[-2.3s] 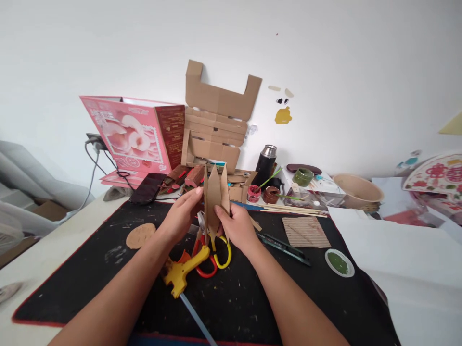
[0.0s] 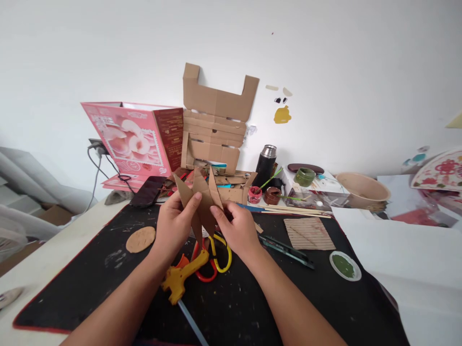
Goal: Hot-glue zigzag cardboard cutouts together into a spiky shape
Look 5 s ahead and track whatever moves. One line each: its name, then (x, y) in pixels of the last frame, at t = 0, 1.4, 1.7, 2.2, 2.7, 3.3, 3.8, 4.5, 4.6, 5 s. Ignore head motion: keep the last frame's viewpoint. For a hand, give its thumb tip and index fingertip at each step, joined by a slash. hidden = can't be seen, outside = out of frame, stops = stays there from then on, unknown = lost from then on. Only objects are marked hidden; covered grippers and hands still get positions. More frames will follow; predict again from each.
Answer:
spiky folded cardboard cutout: (201, 204) (239, 207) (236, 208) (234, 213) (233, 214) (232, 215) (226, 206) (235, 196) (237, 195) (243, 193)
left hand: (203, 193)/(200, 195) (248, 189)/(244, 182) (243, 190)/(237, 186) (241, 193)/(235, 186) (240, 195)/(235, 190) (239, 195)/(234, 191) (230, 189)/(227, 185) (234, 208)/(229, 207) (231, 204)/(225, 205) (230, 211)/(226, 209)
right hand: (211, 206)/(213, 215) (246, 187)/(238, 186) (241, 190)/(237, 198) (239, 191)/(235, 200) (238, 194)/(237, 204) (237, 194)/(231, 198) (227, 199)/(222, 195) (236, 192)/(232, 191) (234, 193)/(230, 195) (243, 189)/(241, 195)

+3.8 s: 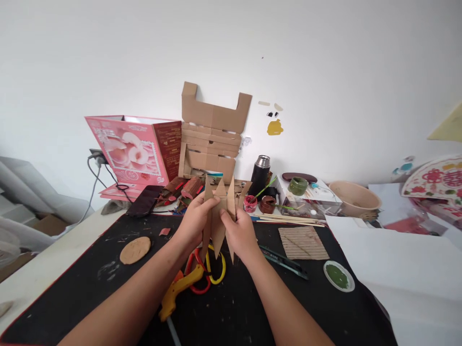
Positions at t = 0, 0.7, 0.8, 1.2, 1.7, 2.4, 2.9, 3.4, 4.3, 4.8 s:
spiky folded cardboard cutout: (219, 216) (228, 206) (230, 205) (236, 204) (228, 205) (204, 212) (208, 241) (213, 227) (215, 229) (215, 231)
left hand: (223, 199)/(220, 195) (227, 219)/(223, 217) (224, 214)/(219, 215) (223, 221)/(220, 219) (210, 204)/(207, 208) (189, 198)/(189, 200) (203, 215)/(204, 213) (214, 209)/(214, 204) (220, 211)/(217, 209) (219, 210)/(215, 206)
right hand: (220, 209)/(216, 205) (229, 202)/(226, 201) (227, 203)/(224, 205) (236, 199)/(235, 205) (227, 200)/(226, 208) (210, 216)/(212, 220) (206, 222)/(208, 230) (220, 213)/(226, 225) (219, 209)/(215, 214) (219, 209)/(215, 214)

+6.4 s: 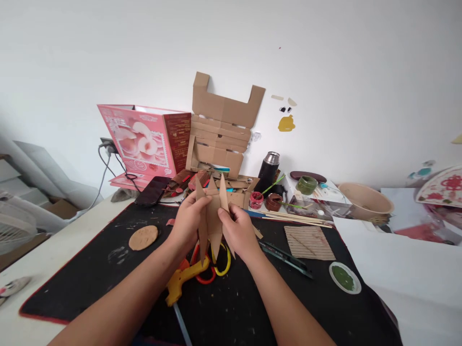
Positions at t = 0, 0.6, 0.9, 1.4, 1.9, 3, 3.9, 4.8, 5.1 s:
spiky folded cardboard cutout: (214, 216) (211, 210) (197, 198) (190, 200) (185, 198) (208, 214) (216, 222) (214, 218) (215, 218)
left hand: (216, 197)/(211, 193) (214, 198)/(215, 195) (190, 190)/(194, 185) (184, 186)/(188, 185) (164, 171)/(186, 176) (204, 182)/(222, 196) (215, 189)/(220, 203) (218, 195)/(215, 199) (215, 195)/(212, 201)
right hand: (218, 209)/(215, 212) (213, 211)/(217, 221) (227, 201)/(217, 213) (200, 220)/(200, 233) (211, 212)/(210, 222) (218, 206)/(223, 217) (227, 198)/(230, 208) stops

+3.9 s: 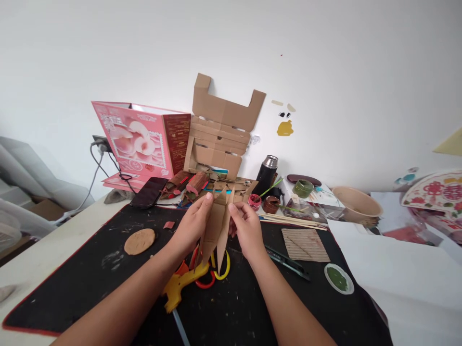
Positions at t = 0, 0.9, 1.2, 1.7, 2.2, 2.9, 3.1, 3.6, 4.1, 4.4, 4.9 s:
spiky folded cardboard cutout: (217, 226) (216, 222) (217, 222) (225, 217) (228, 201) (231, 223) (229, 221) (226, 222) stops
left hand: (217, 193)/(220, 206) (220, 199)/(216, 203) (218, 198)/(213, 205) (233, 192)/(227, 190) (238, 178)/(233, 183) (242, 192)/(235, 202) (238, 189)/(233, 196) (238, 191)/(231, 200) (239, 192)/(232, 201) (237, 194)/(230, 203) (239, 193)/(228, 203)
right hand: (229, 202)/(230, 211) (230, 202)/(229, 209) (231, 202)/(228, 209) (246, 196)/(239, 206) (248, 195)/(241, 208) (253, 194)/(244, 202) (251, 193)/(243, 201) (249, 194)/(246, 206) (248, 195)/(246, 207) stops

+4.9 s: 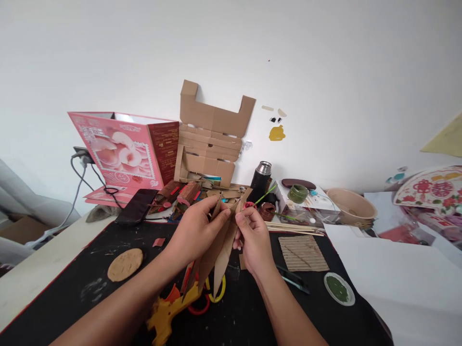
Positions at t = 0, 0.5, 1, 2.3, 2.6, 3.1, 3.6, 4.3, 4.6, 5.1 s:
spiky folded cardboard cutout: (216, 242) (214, 240) (213, 244) (213, 245) (214, 247) (213, 248) (211, 252) (210, 243) (211, 242) (211, 249)
left hand: (231, 209)/(220, 220) (228, 207)/(225, 214) (230, 208)/(226, 216) (231, 211)/(226, 219) (233, 210)/(227, 219) (234, 209)/(227, 217) (235, 208)/(227, 216) (229, 202)/(222, 208) (229, 201)/(222, 208) (232, 205)/(226, 212)

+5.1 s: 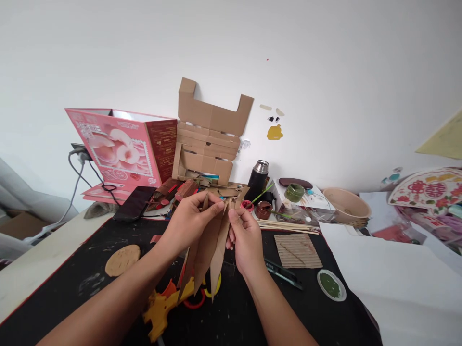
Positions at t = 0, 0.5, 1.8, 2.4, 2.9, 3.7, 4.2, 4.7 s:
spiky folded cardboard cutout: (206, 245) (202, 234) (203, 236) (229, 221) (230, 222) (220, 208) (224, 211) (220, 206)
left hand: (227, 202)/(222, 209) (212, 187)/(208, 193) (201, 175)/(219, 183) (218, 200)/(226, 210) (236, 218)/(236, 218) (226, 203)/(222, 206) (232, 208)/(228, 211) (224, 199)/(225, 200)
right hand: (231, 208)/(229, 220) (225, 212)/(219, 226) (211, 223)/(212, 237) (239, 206)/(227, 213) (232, 208)/(232, 222) (227, 211)/(224, 214) (225, 214)/(231, 219) (225, 213)/(225, 218)

